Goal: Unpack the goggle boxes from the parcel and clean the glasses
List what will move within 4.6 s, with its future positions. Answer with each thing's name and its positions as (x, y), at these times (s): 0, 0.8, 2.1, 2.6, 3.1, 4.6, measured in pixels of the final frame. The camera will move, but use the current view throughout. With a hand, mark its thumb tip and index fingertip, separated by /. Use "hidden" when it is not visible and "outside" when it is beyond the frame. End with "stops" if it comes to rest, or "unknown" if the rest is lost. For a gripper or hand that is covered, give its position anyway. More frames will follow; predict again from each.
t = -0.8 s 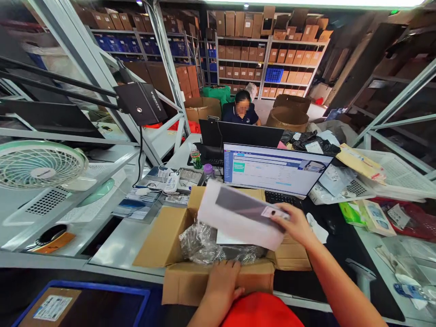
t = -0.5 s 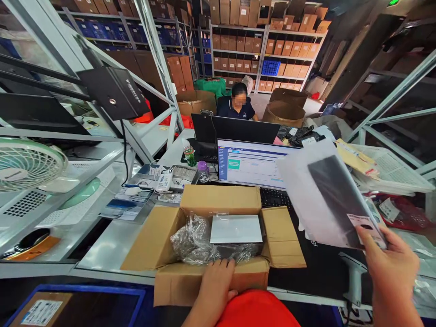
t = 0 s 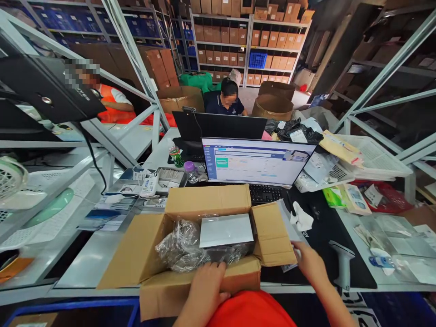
cardboard parcel box: (203, 247) (203, 243) (202, 245) (202, 246) (200, 249) (201, 262)
frosted pouch with dark insert: (292, 232) (291, 250) stops
goggle box with printed sleeve: (226, 231) (223, 229) (295, 223) (286, 233) (283, 264) hidden
goggle box with printed sleeve: hidden hidden (227, 233) (227, 233) hidden (227, 243)
crumpled air-cushion wrap: (183, 247) (179, 245) (184, 245) (183, 244) (176, 251) (177, 265)
left hand: (226, 298)/(223, 273) (185, 255)/(172, 261) (207, 297)/(210, 245) (211, 302)/(213, 260) (214, 300)/(215, 263) (217, 322)/(220, 273)
right hand: (294, 244)/(287, 241) (224, 249)/(214, 216) (289, 227)/(302, 212) (279, 214)/(280, 209) unknown

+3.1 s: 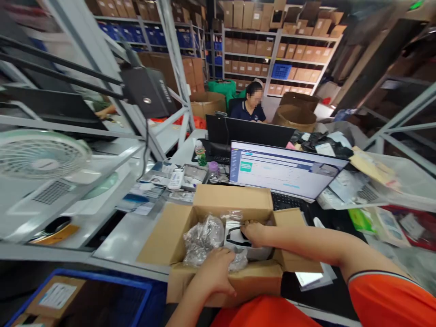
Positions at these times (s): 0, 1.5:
cardboard parcel box: (228, 243) (228, 256)
crumpled air-cushion wrap: (206, 241) (206, 252)
left hand: (237, 297)/(236, 261) (237, 320)/(240, 272)

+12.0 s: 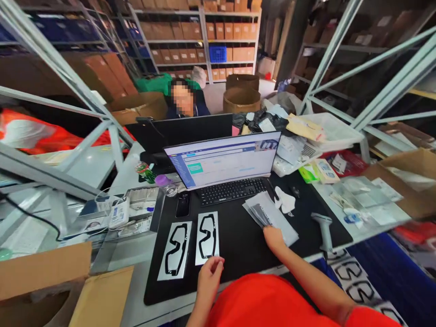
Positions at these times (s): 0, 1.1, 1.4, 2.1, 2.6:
frosted pouch with dark insert: (270, 218) (163, 264) (159, 242) (147, 255) (147, 255)
small clear plastic bag: hidden (225, 237) (225, 251) (189, 268) outside
left hand: (225, 259)/(224, 263) (161, 248)/(162, 247) (153, 227)/(153, 226) (190, 272)/(188, 257) outside
right hand: (261, 232)/(265, 230) (230, 226)/(234, 234) (227, 236)/(234, 245) (180, 258)/(188, 264) (211, 258)/(215, 255)

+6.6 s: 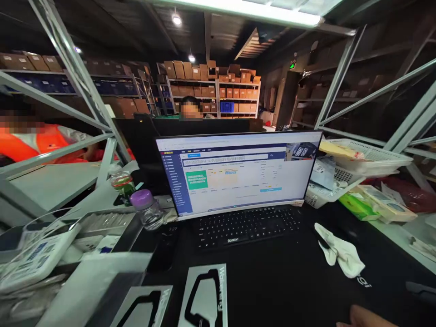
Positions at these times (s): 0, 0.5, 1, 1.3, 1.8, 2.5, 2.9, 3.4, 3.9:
goggle box with printed sleeve: (204, 300) (204, 300) outside outside outside outside (256, 287) outside outside
silver inner box: hidden hidden hidden hidden hidden hidden hidden outside (329, 311)

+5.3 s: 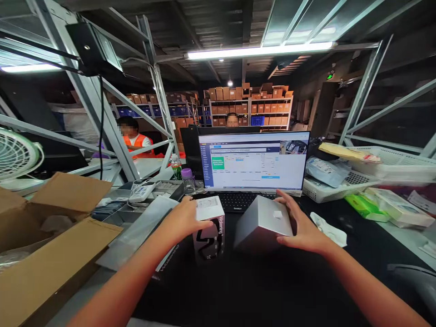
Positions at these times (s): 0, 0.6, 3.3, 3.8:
goggle box with printed sleeve: (209, 229) (200, 224) (199, 228) (199, 228)
silver inner box: (264, 227) (275, 244) hidden (243, 308)
white paper card: hidden hidden (251, 232) (233, 306)
left hand: (210, 223)/(203, 211) (209, 227)/(180, 214) unknown
right hand: (276, 238)/(277, 192) (295, 259)/(294, 219) (260, 235)/(255, 237) (261, 244)/(253, 243)

